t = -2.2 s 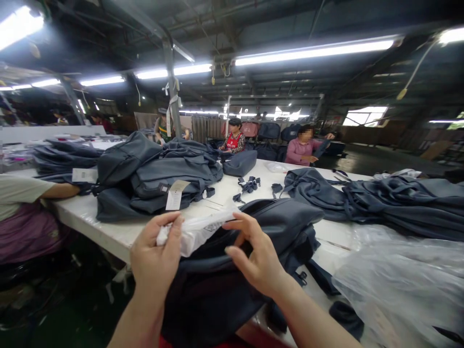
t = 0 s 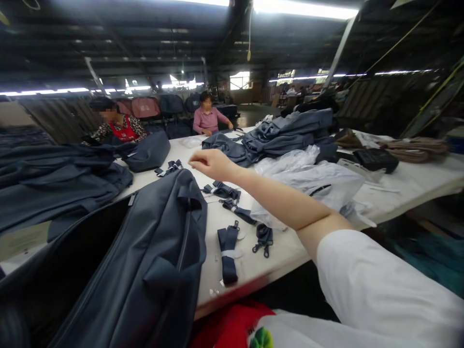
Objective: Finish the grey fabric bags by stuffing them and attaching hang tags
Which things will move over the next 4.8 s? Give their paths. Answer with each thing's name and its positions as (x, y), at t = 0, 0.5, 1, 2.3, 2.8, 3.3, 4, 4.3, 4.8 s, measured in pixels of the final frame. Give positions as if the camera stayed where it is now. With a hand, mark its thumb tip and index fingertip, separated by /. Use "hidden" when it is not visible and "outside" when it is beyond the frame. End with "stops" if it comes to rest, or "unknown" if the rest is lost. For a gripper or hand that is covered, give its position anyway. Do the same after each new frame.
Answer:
grey fabric bag: hidden hidden (133, 293) (119, 308) (105, 319) (112, 312) (132, 290) (120, 302) (149, 279)
crumpled white wrapping: hidden hidden outside outside outside outside outside outside (113, 286)
bundled grey shoulder strap: (241, 212) (240, 211) (228, 196) outside hidden hidden hidden hidden hidden
right hand: (194, 164)/(191, 165) (225, 201)/(228, 200) (218, 184)/(217, 190) (92, 328)/outside outside outside outside (63, 337)/(91, 311) (164, 265)/(172, 253)

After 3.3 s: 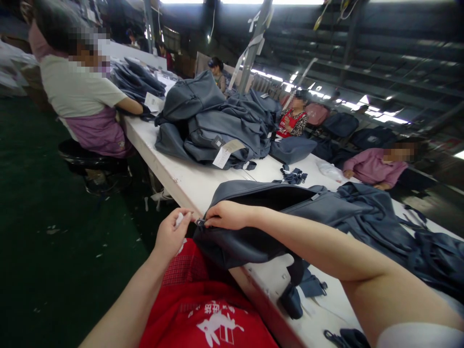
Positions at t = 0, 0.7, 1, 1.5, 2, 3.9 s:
grey fabric bag: (257, 222) (263, 224) (258, 222) (266, 229) (277, 238) (265, 219)
crumpled white wrapping: (179, 224) (196, 239) (187, 232) (260, 210) (268, 232) hidden
left hand: (193, 217)/(193, 214) (203, 233)/(203, 233) (198, 226)/(195, 224) (257, 210)/(260, 203) (269, 231)/(275, 233) unknown
right hand: (207, 225)/(207, 227) (209, 226)/(212, 229) (241, 206)/(246, 208) (288, 237)/(290, 235) (319, 243)/(304, 232) (330, 194)/(334, 184)

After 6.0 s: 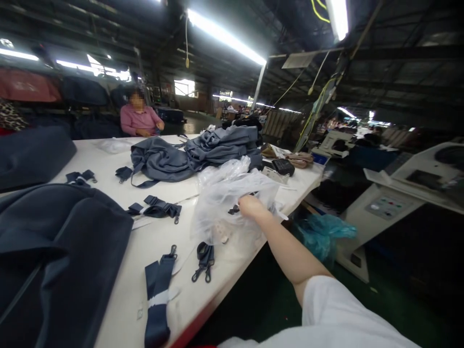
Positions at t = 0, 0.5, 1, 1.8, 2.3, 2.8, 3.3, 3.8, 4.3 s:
black and white hang tags: (235, 209) (231, 210) (181, 220) (138, 262) (155, 286) (135, 305) (138, 294) (124, 315) outside
right hand: (237, 205)/(236, 201) (229, 214)/(231, 210) (176, 211)/(179, 214) (140, 244)/(129, 249) (153, 246)/(156, 244) (152, 256)/(151, 248) (156, 267)/(150, 249) (137, 308)/(132, 283) outside/(118, 331)

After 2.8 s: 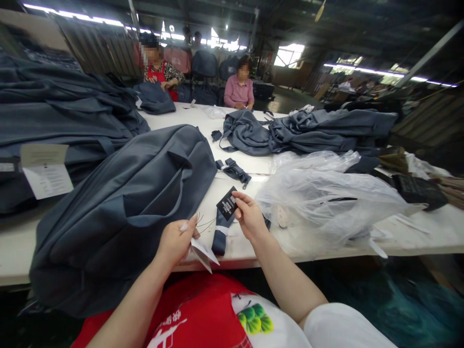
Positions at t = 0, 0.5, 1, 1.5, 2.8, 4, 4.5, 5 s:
grey fabric bag: (127, 215) (127, 215) (127, 215) (127, 215) (127, 215) (121, 225) (136, 215) (156, 185)
crumpled white wrapping: (187, 230) (192, 244) (185, 247) (184, 246) hidden (23, 272) (123, 243) (114, 245)
black and white hang tags: (219, 220) (222, 216) (212, 221) (203, 232) (187, 240) (70, 247) (131, 247) hidden
left hand: (199, 217)/(198, 239) (206, 231)/(206, 238) (174, 211)/(193, 238) (161, 208)/(191, 227) unknown
right hand: (236, 198)/(234, 193) (238, 206)/(236, 192) (220, 223)/(220, 207) (210, 240)/(207, 227) (188, 236)/(186, 236) (107, 199)/(106, 191) (107, 200)/(74, 189) (125, 195)/(120, 200)

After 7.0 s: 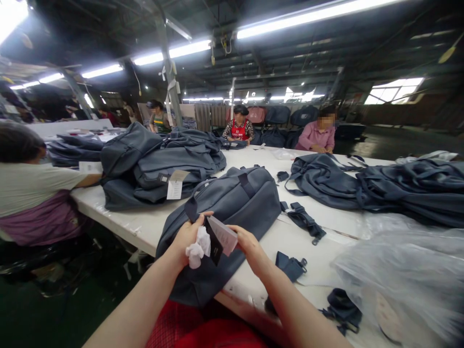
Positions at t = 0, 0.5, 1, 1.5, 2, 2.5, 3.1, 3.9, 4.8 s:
grey fabric bag: (221, 227) (223, 225) (217, 229) (218, 229) (241, 241) (262, 256) (243, 238) (228, 238) (190, 124)
crumpled white wrapping: (197, 248) (194, 235) (132, 236) (163, 287) (162, 293) (220, 306) (200, 245) (194, 251) (189, 174)
black and white hang tags: (220, 239) (224, 236) (229, 233) (235, 236) (301, 272) (294, 259) (286, 245) (232, 243) (168, 135)
left hand: (209, 212)/(212, 214) (196, 208)/(193, 213) (152, 215)/(147, 211) (172, 269)/(169, 259) (167, 264)/(168, 249) (262, 316)/(267, 286) (231, 216)/(216, 219) (217, 218)/(215, 218) (196, 151)/(189, 142)
right hand: (229, 238)/(221, 230) (232, 238)/(226, 238) (231, 238)/(230, 236) (226, 242)/(228, 239) (279, 254)/(279, 236) (296, 277)/(284, 276) (266, 229)/(252, 235) (262, 251)/(260, 240) unknown

